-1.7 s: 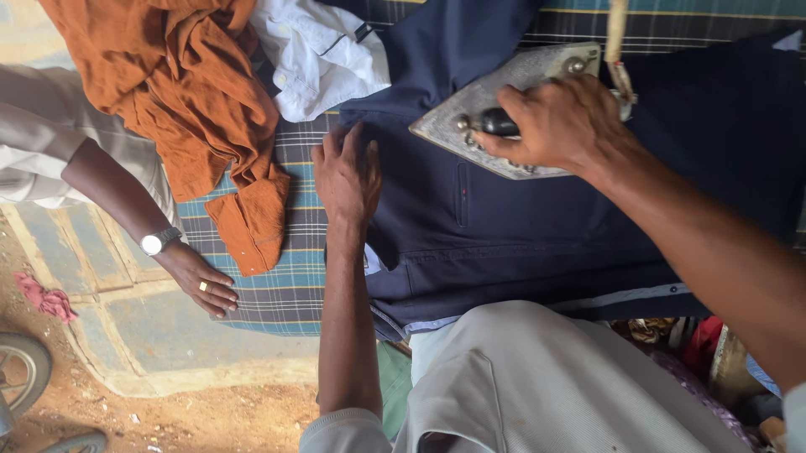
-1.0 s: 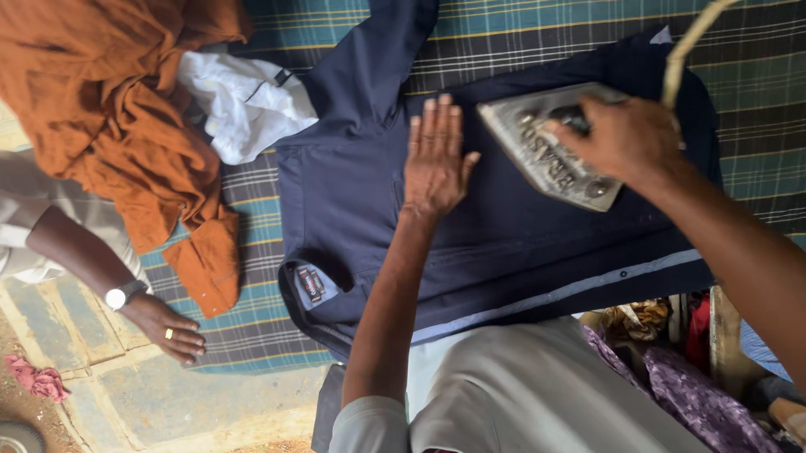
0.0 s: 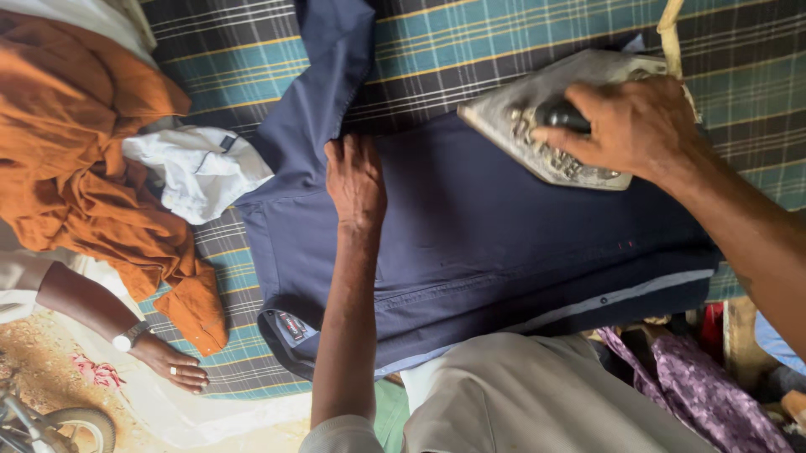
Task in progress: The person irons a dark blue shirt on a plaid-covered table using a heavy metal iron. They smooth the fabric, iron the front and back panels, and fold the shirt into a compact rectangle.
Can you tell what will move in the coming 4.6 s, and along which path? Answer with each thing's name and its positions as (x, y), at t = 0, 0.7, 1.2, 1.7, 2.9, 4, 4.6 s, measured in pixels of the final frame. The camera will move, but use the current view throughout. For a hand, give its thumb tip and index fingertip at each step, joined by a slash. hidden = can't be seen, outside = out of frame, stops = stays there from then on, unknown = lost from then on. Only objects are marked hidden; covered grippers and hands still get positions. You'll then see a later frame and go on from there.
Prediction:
heavy metal iron: (567, 122) (528, 161) (637, 131) (588, 154) (571, 198) (482, 280) (382, 294)
left hand: (366, 153)/(367, 141) (413, 196)/(382, 159) (423, 211)/(390, 174) (622, 331)/(612, 294) (647, 306)/(636, 265) (340, 337)/(318, 327) (273, 336)/(262, 319)
right hand: (549, 145)/(585, 113) (502, 155)/(547, 142) (665, 100)/(692, 71) (576, 126)/(597, 105) (547, 168)/(563, 143) (464, 309)/(485, 278) (367, 318)/(389, 292)

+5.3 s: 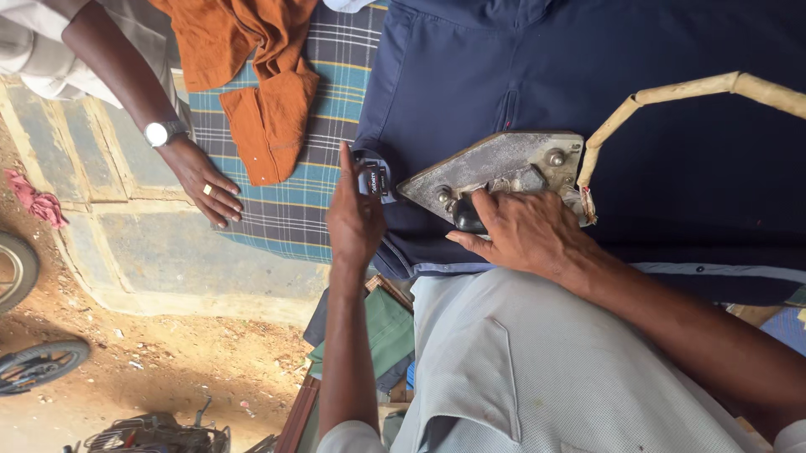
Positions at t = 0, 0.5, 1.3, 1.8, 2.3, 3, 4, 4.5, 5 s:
heavy metal iron: (501, 180) (488, 176) (727, 204) (764, 203) (771, 144) outside outside stops
dark blue shirt: (604, 126) (604, 126) (604, 126) (604, 126) (604, 126) (604, 126) (604, 126) (642, 131) (627, 122)
left hand: (370, 197)/(341, 144) (374, 189)/(368, 164) (433, 211)/(419, 179) (394, 185)/(380, 162) (407, 185)/(402, 164) (627, 67)/(620, 11) (497, 147)/(509, 102) (381, 130)/(375, 111) (400, 168)/(390, 155)
right hand: (456, 239)/(483, 198) (448, 230)/(479, 199) (652, 225)/(679, 202) (668, 251)/(711, 236) (670, 169)/(713, 175) outside (799, 205)/outside outside (805, 203)/outside

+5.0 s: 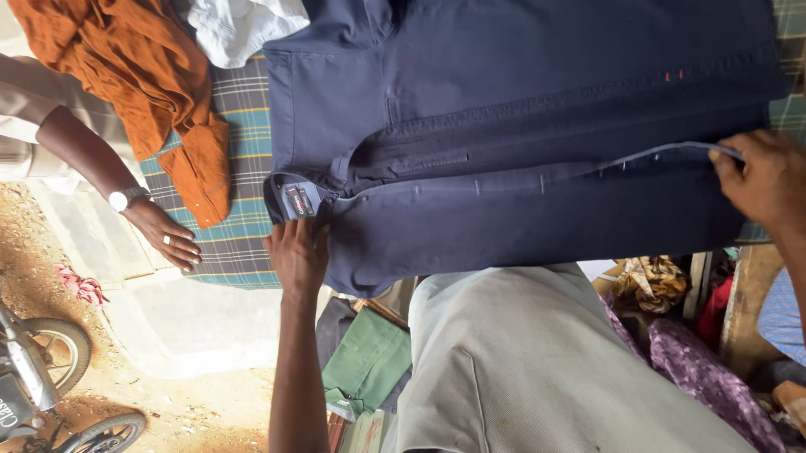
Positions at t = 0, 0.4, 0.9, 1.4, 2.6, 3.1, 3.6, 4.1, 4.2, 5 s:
dark blue shirt: (516, 132) (503, 138) (498, 132) (512, 149) (431, 12) outside (491, 41) (482, 17) stops
orange shirt: (132, 63) (132, 63) (132, 63) (132, 63) (132, 63) (132, 63) (132, 63) outside outside outside
white garment with dark label: (243, 28) (243, 28) (243, 28) (243, 28) (243, 28) (243, 28) (243, 28) outside outside hidden
left hand: (325, 226)/(311, 219) (320, 201)/(305, 207) (307, 197)/(294, 191) (326, 214)/(289, 183) outside outside (259, 169)/(272, 153) outside outside outside
right hand: (716, 158)/(726, 158) (714, 139)/(732, 149) (692, 134)/(698, 119) (668, 171)/(700, 141) outside outside (777, 56)/(784, 55) outside outside outside

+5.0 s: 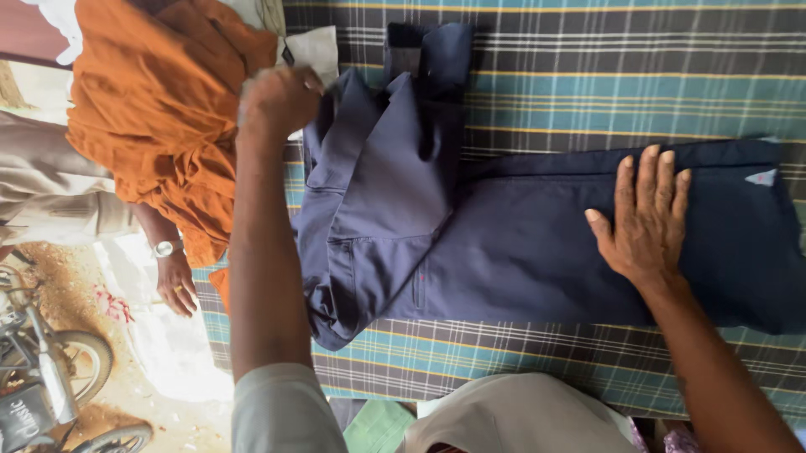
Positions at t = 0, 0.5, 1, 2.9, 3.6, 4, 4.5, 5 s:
dark blue shirt: (516, 239) (520, 232) (518, 229) (496, 250) (513, 283) (523, 281) (496, 285) (486, 293)
left hand: (302, 77)/(299, 81) (269, 52)/(288, 40) (439, 72)/(408, 12) (247, 254)/(228, 234) (272, 445)/(276, 431) (339, 361)/(339, 353) (315, 364)/(313, 353) (307, 357)/(304, 349)
right hand: (587, 210)/(628, 158) (583, 210)/(625, 159) (581, 207)/(623, 157) (637, 293)/(651, 282) (659, 433)/(661, 422) (717, 381)/(735, 393) (588, 353)/(628, 325) (592, 351)/(659, 319)

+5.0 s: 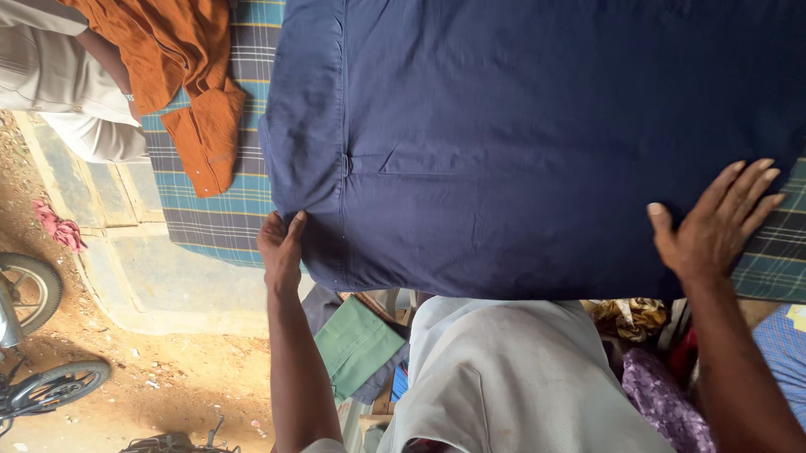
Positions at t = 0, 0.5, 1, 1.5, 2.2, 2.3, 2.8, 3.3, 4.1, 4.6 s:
heavy metal iron: outside outside outside outside outside outside outside outside (661, 39) (521, 10)
dark blue shirt: (523, 145) (520, 155) (526, 143) (526, 143) (526, 143) (526, 143) (526, 143) (526, 143) (526, 143) (490, 130)
left hand: (304, 216)/(300, 209) (306, 223)/(308, 213) (423, 194)/(416, 163) (484, 175)/(485, 158) (564, 141)/(568, 50) (574, 160)/(575, 52) (674, 222)/(688, 157) (684, 127)/(701, 70) (507, 22)/outside outside
right hand: (647, 203)/(732, 166) (517, 252)/(531, 211) (571, 232)/(599, 190) (574, 211)/(600, 162) (642, 145)/(669, 117) (601, 166)/(624, 112) outside outside (654, 56)/(715, 19) (470, 31)/outside

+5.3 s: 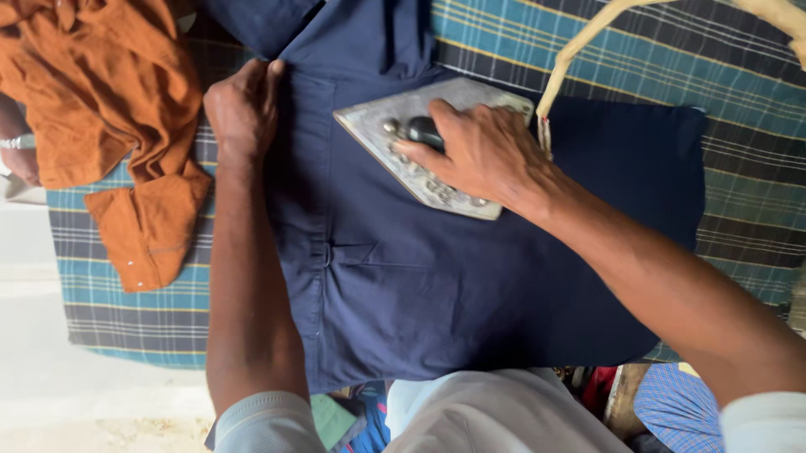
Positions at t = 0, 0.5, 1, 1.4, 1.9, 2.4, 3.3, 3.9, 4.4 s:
heavy metal iron: (438, 142) (680, 173) (657, 179) (631, 244) (633, 277) (559, 285) (423, 325) (657, 315) (712, 246)
dark blue shirt: (472, 233) (469, 236) (487, 260) (487, 260) (481, 234) (456, 229) (446, 247) (448, 237) (442, 236)
left hand: (279, 58)/(261, 86) (270, 72)/(250, 82) (623, 398)/(647, 352) (529, 333)/(534, 301) (261, 298)/(246, 295) (247, 286)/(251, 286) (249, 291)/(251, 291) (239, 288)/(239, 289) (217, 313)/(218, 313)
right hand: (405, 147)/(448, 128) (716, 152)/(733, 153) (685, 140)/(695, 121) (647, 212)/(661, 214) (656, 276)/(670, 287) (560, 322)/(577, 302) (394, 381)/(412, 337) (716, 304)/(712, 317) (758, 224)/(759, 229)

